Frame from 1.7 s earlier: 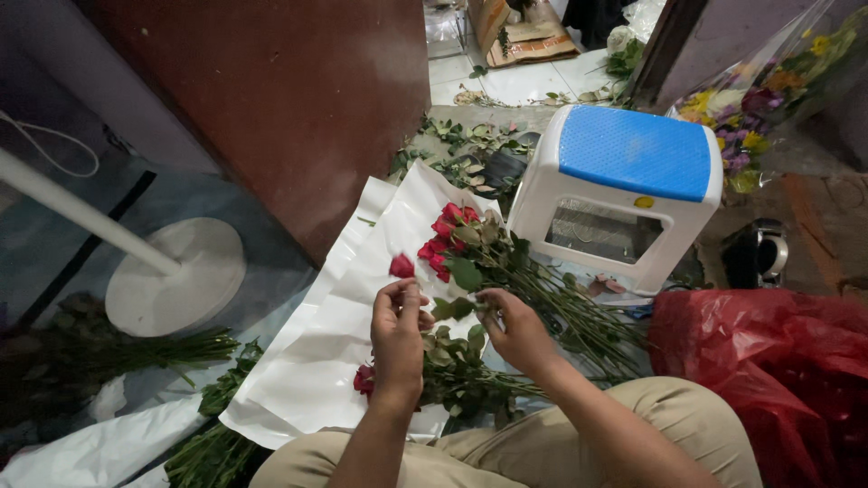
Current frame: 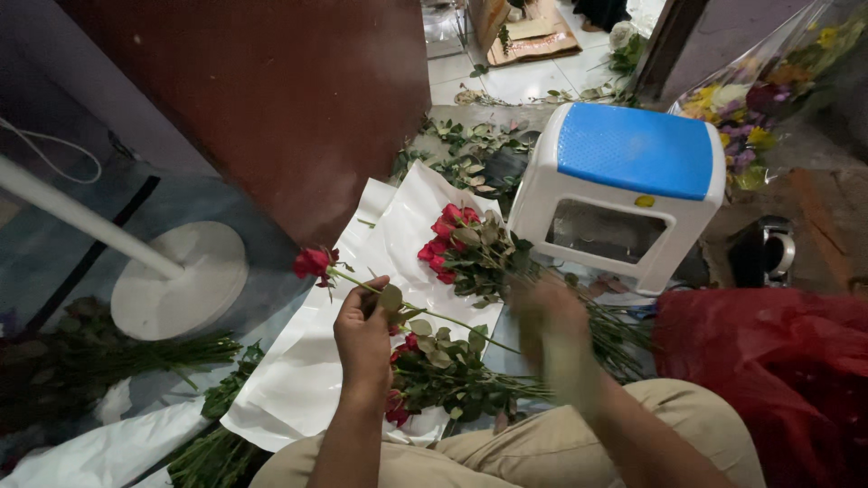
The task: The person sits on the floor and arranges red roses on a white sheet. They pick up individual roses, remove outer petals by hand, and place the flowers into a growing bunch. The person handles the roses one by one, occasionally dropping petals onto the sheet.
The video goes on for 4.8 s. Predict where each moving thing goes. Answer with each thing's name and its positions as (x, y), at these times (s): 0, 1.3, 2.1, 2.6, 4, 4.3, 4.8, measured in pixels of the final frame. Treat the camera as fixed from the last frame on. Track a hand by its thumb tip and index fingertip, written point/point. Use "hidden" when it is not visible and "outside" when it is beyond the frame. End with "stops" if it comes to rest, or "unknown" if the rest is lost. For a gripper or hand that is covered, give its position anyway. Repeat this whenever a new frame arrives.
long-stemmed red rose: (315, 263) (388, 285) (467, 365) (480, 368) (456, 365) (411, 341) (417, 325)
red rose petal: hidden hidden hidden hidden (565, 317) (808, 312) hidden
left hand: (393, 294)/(387, 281) (426, 304)/(439, 282) (491, 373)/(484, 382) (502, 391)/(495, 392) (491, 373)/(484, 367) (450, 360)/(429, 333) (454, 344)/(434, 337)
right hand: (513, 336)/(526, 350) (477, 326)/(470, 317) (491, 380)/(488, 351) (488, 396)/(485, 348) (569, 316)/(568, 313) (820, 329)/(819, 319) outside

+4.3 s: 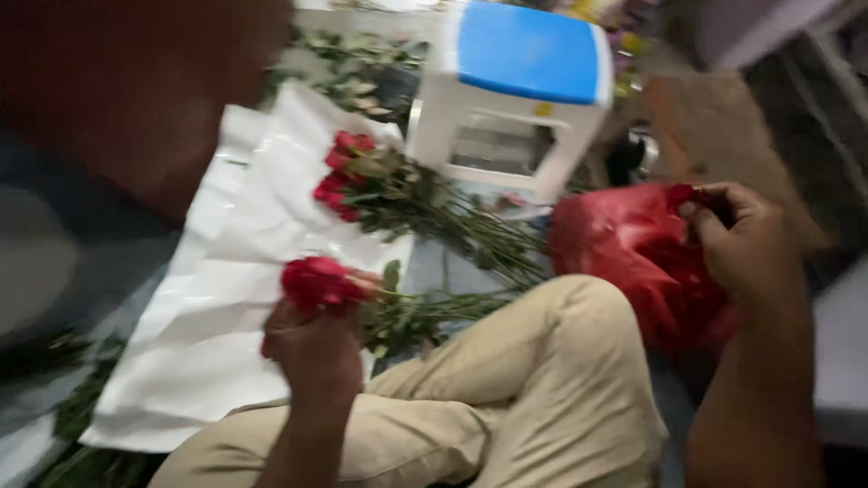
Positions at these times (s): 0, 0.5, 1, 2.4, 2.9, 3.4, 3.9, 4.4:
long-stemmed red rose: (320, 286) (323, 259) (374, 259) (401, 359) (392, 346) (361, 281) (289, 239) (363, 141)
left hand: (369, 299)/(340, 274) (371, 281)/(347, 277) (390, 283)/(354, 298) (428, 337)/(413, 345) (420, 324)/(410, 331) (386, 299)/(357, 313) (318, 269)/(293, 272) (181, 237)/(197, 238)
right hand: (690, 211)/(688, 203) (711, 270)/(707, 263) (454, 277)/(450, 246) (438, 343)/(433, 328) (459, 294)/(438, 311) (680, 231)/(682, 246) (389, 296)/(375, 289) (431, 220)/(442, 191)

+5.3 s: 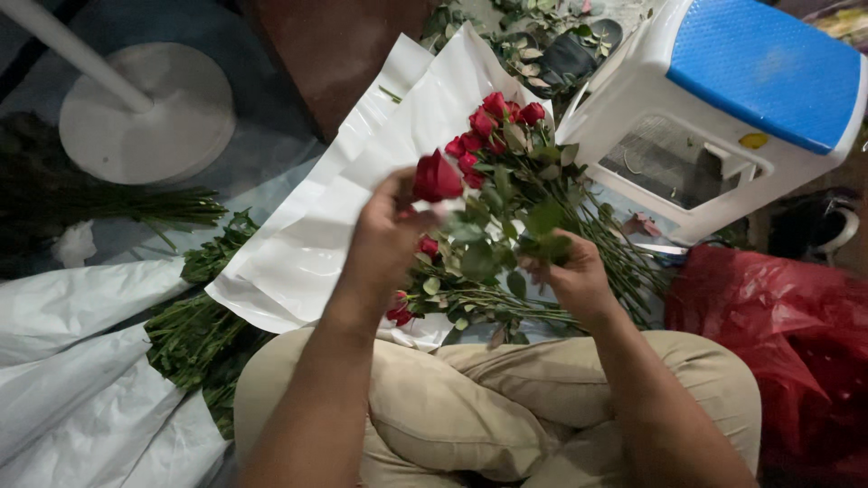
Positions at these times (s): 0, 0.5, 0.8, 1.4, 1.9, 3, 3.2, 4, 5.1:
long-stemmed red rose: (437, 179) (504, 259) (563, 326) (559, 301) (549, 270) (530, 238) (552, 259) (582, 268) (406, 168)
red rose petal: hidden hidden hidden hidden (599, 308) outside (846, 364) hidden hidden
red rose petal: hidden hidden hidden hidden hidden hidden hidden (592, 317) outside
left hand: (433, 209)/(423, 171) (548, 292)/(530, 268) (576, 334)/(556, 328) (574, 329)/(572, 315) (559, 304)/(558, 291) (542, 276)/(568, 280) (555, 302)/(579, 298) (566, 297)/(568, 313) (448, 205)/(447, 184)
right hand: (522, 255)/(528, 250) (596, 264)/(599, 204) (576, 344)/(581, 302) (589, 319)/(583, 294) (562, 320)/(586, 299) outside (833, 368)/(845, 354) (576, 319)/(605, 321) outside

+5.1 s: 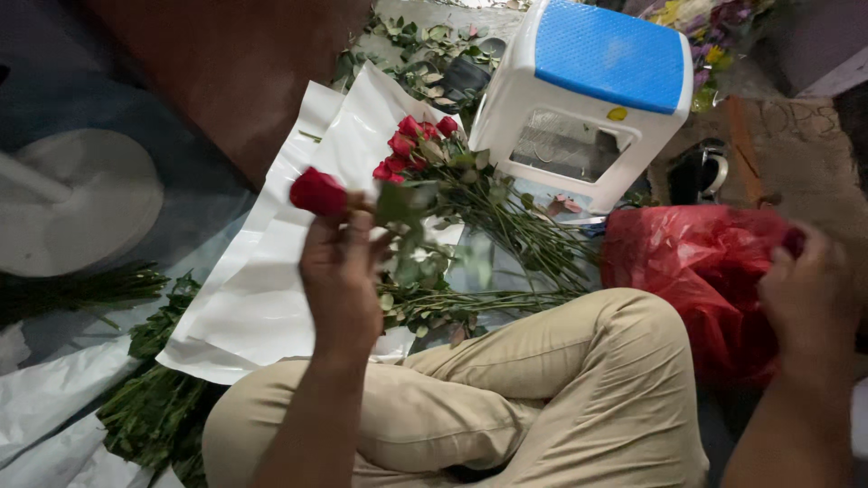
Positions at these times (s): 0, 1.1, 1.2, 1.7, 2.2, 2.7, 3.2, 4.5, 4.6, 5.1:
long-stemmed red rose: hidden hidden (345, 321) (373, 231) (389, 210) (303, 179) (272, 218) (293, 217) (291, 216) (315, 227)
left hand: (364, 217)/(359, 199) (271, 198)/(288, 196) (269, 201)/(286, 198) (277, 205)/(275, 192) (403, 224)/(404, 223) (328, 204)/(333, 205) (331, 206)/(334, 211) (345, 201)/(347, 209) (344, 201)/(344, 208) (390, 200)/(371, 192)
right hand: (777, 252)/(798, 235) (442, 312)/(442, 291) (443, 299)/(442, 292) (449, 242)/(447, 245) (445, 265)/(441, 267) (479, 223)/(483, 214) (506, 214)/(517, 202) (491, 214)/(498, 200) (483, 225)/(488, 213) (458, 209)/(456, 205)

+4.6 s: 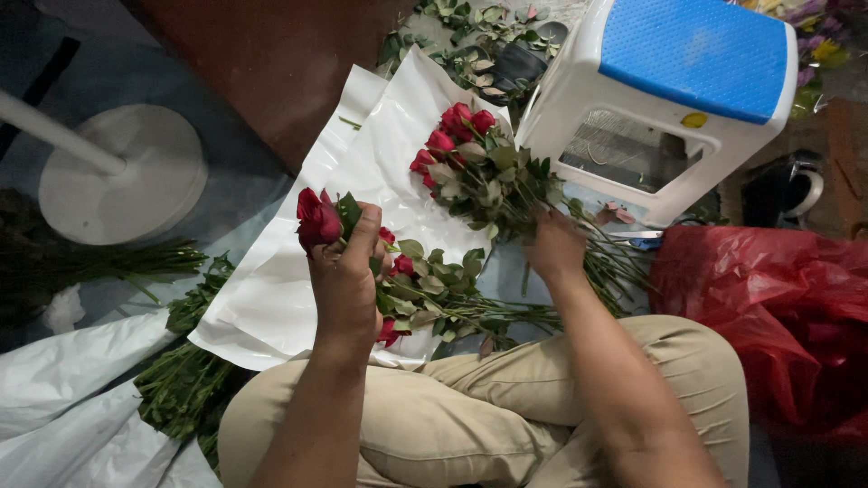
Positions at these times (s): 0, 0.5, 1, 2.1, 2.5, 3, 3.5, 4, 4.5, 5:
long-stemmed red rose: (319, 218) (344, 230) (348, 239) (361, 237) (373, 242) (353, 230) (293, 217) (350, 215) (399, 271) (456, 299)
long-stemmed red rose: hidden (321, 85) (278, 164) (299, 160) (316, 177) (268, 189) (210, 145) (336, 94) (453, 84) hidden
left hand: (375, 205)/(374, 212) (424, 207)/(404, 195) (441, 224)/(424, 221) (456, 225)/(439, 222) (465, 226)/(429, 221) (432, 204)/(401, 209) (359, 187)/(328, 188) (407, 202)/(390, 188) (428, 277)/(450, 246) (452, 331)/(466, 262)
right hand: (524, 229)/(531, 217) (499, 216)/(496, 212) (483, 245)/(466, 245) (464, 260)/(451, 255) (471, 247)/(461, 262) (432, 242)/(448, 238) (496, 158)/(489, 155) (525, 225)/(512, 208) (585, 187)/(588, 164) (440, 332)/(469, 281)

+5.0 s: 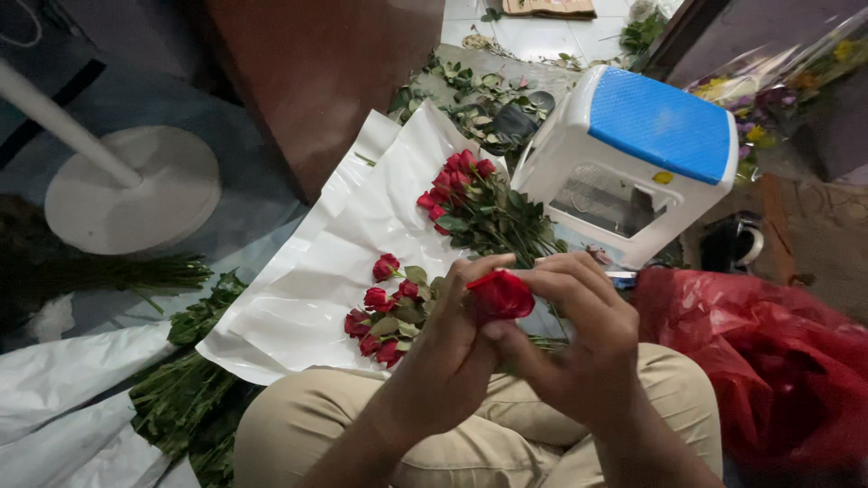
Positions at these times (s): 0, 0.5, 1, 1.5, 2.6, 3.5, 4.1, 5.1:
long-stemmed red rose: (500, 294) (525, 308) (527, 322) (532, 323) (466, 282) (273, 233) (436, 269) (437, 220)
left hand: (496, 321)/(509, 265) (517, 343)/(510, 324) (510, 346)/(497, 343) (515, 342)/(511, 339) (468, 307)/(475, 274) (319, 245)/(307, 230) (351, 218)/(331, 207) (355, 217)/(352, 210)
right hand: (487, 320)/(512, 280) (499, 341)/(526, 298) (505, 366)/(512, 317) (526, 348)/(528, 337) (656, 303)/(658, 286) (448, 310)/(434, 299) (482, 323)/(479, 312) (523, 239)/(521, 225)

